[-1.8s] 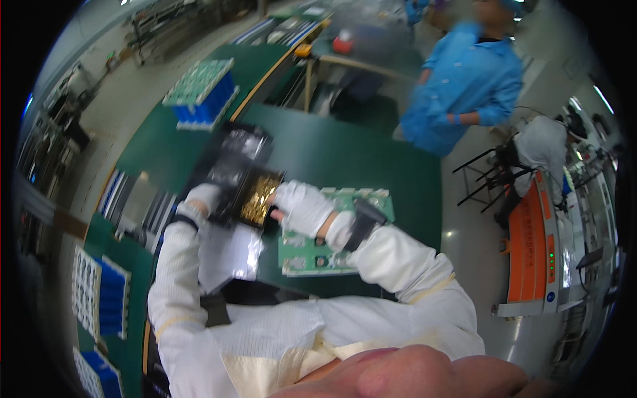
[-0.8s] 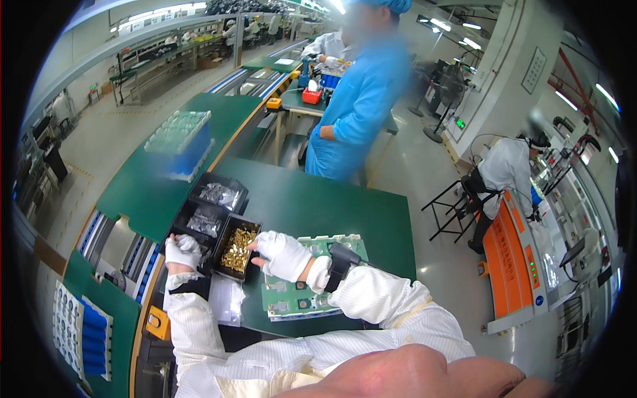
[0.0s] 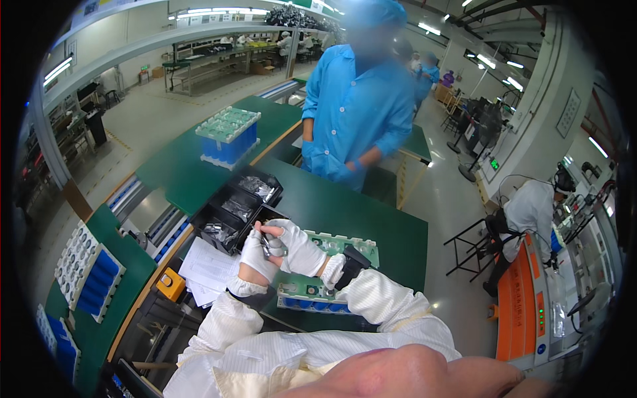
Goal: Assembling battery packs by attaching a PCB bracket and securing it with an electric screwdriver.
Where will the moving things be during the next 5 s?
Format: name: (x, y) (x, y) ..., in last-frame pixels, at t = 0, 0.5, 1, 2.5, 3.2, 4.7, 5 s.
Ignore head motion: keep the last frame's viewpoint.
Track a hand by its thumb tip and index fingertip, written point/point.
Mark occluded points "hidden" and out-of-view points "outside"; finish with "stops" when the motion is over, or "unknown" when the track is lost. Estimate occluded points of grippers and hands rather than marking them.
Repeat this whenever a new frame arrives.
bunch of silver metal strips: (265, 243) (265, 251) (267, 254) (294, 239) (297, 243) stops
left hand: (256, 221)/(265, 232) (255, 236)/(268, 237) (257, 240)/(269, 238) (299, 237)/(303, 233) (300, 243)/(302, 234) (300, 240)/(302, 230) (308, 242)/(309, 234)
right hand: (271, 260)/(264, 229) (268, 275)/(260, 235) (270, 274)/(258, 241) (319, 227)/(323, 224) (329, 234)/(331, 232) (324, 249)/(328, 246) (327, 242)/(329, 235)

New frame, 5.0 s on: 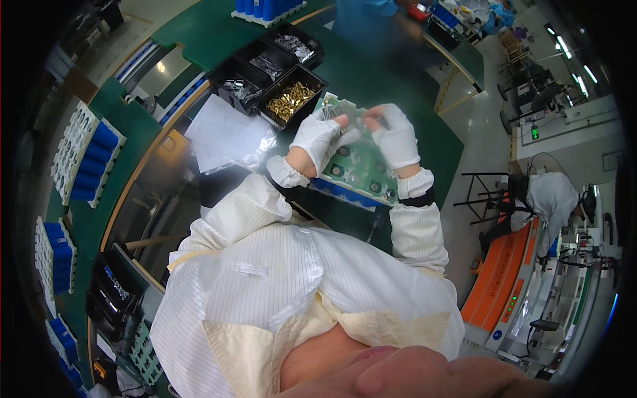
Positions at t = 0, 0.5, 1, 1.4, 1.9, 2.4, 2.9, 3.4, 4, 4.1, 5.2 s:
bunch of silver metal strips: (333, 112) (330, 109) (320, 117) (287, 123) (245, 132) (210, 141) (256, 191) (265, 205) (283, 154) (285, 152) (333, 118)
small silver metal strip: (364, 114) (371, 120) (428, 137) (465, 156) (455, 163) (426, 161) (309, 191) (281, 242) (358, 138) (358, 138) hidden
left hand: (345, 115)/(347, 107) (340, 107)/(344, 102) (304, 101)/(314, 101) (189, 100)/(195, 109) (170, 123)/(177, 133) (195, 121)/(201, 128) (250, 167)/(256, 177) (261, 201)/(272, 187) (286, 157)/(294, 150) (288, 152)/(297, 146) (334, 116)/(340, 116)
right hand: (366, 121)/(371, 115) (375, 127)/(379, 123) (434, 139)/(436, 135) (468, 159)/(471, 155) (459, 168)/(462, 164) (429, 157)/(432, 154) (321, 187)/(323, 179) (293, 239)/(293, 232) (364, 139)/(364, 135) (364, 140)/(364, 135) (358, 146)/(366, 140)

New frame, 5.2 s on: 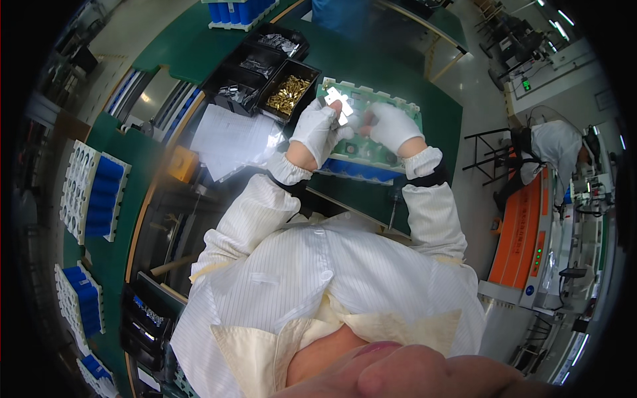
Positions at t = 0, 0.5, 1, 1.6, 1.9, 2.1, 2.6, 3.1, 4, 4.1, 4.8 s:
bunch of silver metal strips: (336, 102) (341, 105) (338, 103) (356, 123) (346, 116) (350, 115) (358, 112) (375, 122) hidden hidden hidden
left hand: (337, 100)/(343, 99) (348, 107)/(350, 107) (344, 109)/(344, 103) (368, 135)/(363, 123) (353, 119)/(360, 114) (356, 117)/(360, 112) (372, 117)/(374, 114) (381, 126)/(382, 128) (325, 86)/(333, 97) (273, 76)/(274, 78) (250, 87)/(243, 85)
right hand: (365, 126)/(370, 119) (373, 110)/(376, 106) (368, 148)/(369, 141) (378, 129)/(381, 124) (413, 115)/(415, 113) (407, 119)/(410, 115) (402, 124)/(404, 118) (395, 124)/(401, 118) (419, 123)/(422, 114) (422, 93)/(424, 83) (288, 47)/(284, 45)

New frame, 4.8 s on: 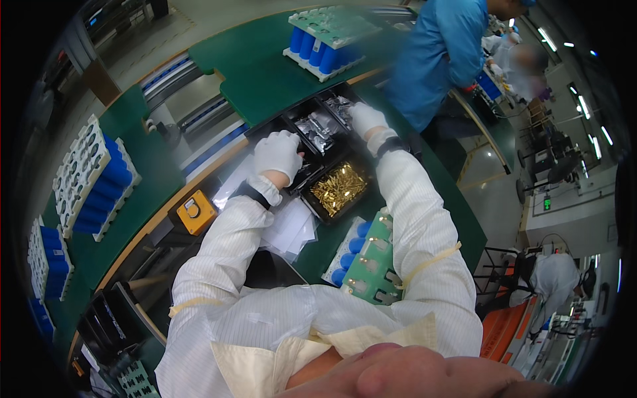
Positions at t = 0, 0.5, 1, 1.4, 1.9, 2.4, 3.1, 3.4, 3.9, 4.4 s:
flat silver metal strip: hidden (357, 102) (348, 94) (376, 151) (443, 248) (433, 248) (443, 263) (443, 263) (443, 263) hidden
left hand: (300, 153)/(294, 147) (303, 152)/(296, 146) (309, 151)/(301, 145) (360, 162)/(363, 160) (400, 269)/(398, 264) (401, 279)/(398, 272) (401, 286)/(402, 278) (401, 282)/(402, 276) (385, 266)/(387, 261) (244, 219)/(249, 216)
right hand: (356, 118)/(352, 113) (359, 103)/(362, 100) (358, 90)/(362, 91) (395, 153)/(397, 151) (453, 246)/(456, 237) (441, 254)/(437, 249) (424, 299)/(430, 295) (413, 302)/(420, 300) (410, 302)/(420, 291) (426, 260)/(431, 246)

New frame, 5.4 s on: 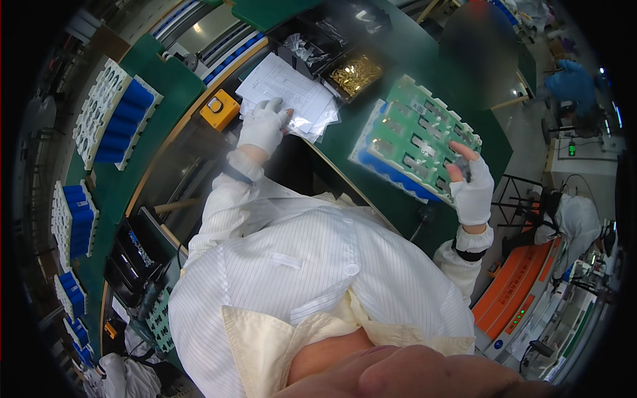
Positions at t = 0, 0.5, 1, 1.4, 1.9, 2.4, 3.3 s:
printed paper sheet in clear sleeve: (285, 94) (294, 101) (424, 138) (447, 152) stops
left hand: (282, 126)/(289, 108) (268, 76)/(276, 68) (419, 184)/(431, 176) unknown
right hand: (446, 168)/(453, 146) (479, 198)/(484, 185) (420, 198)/(442, 190) (435, 196)/(456, 189) (428, 203)/(448, 198) (427, 194)/(446, 186) (452, 188)/(469, 187)

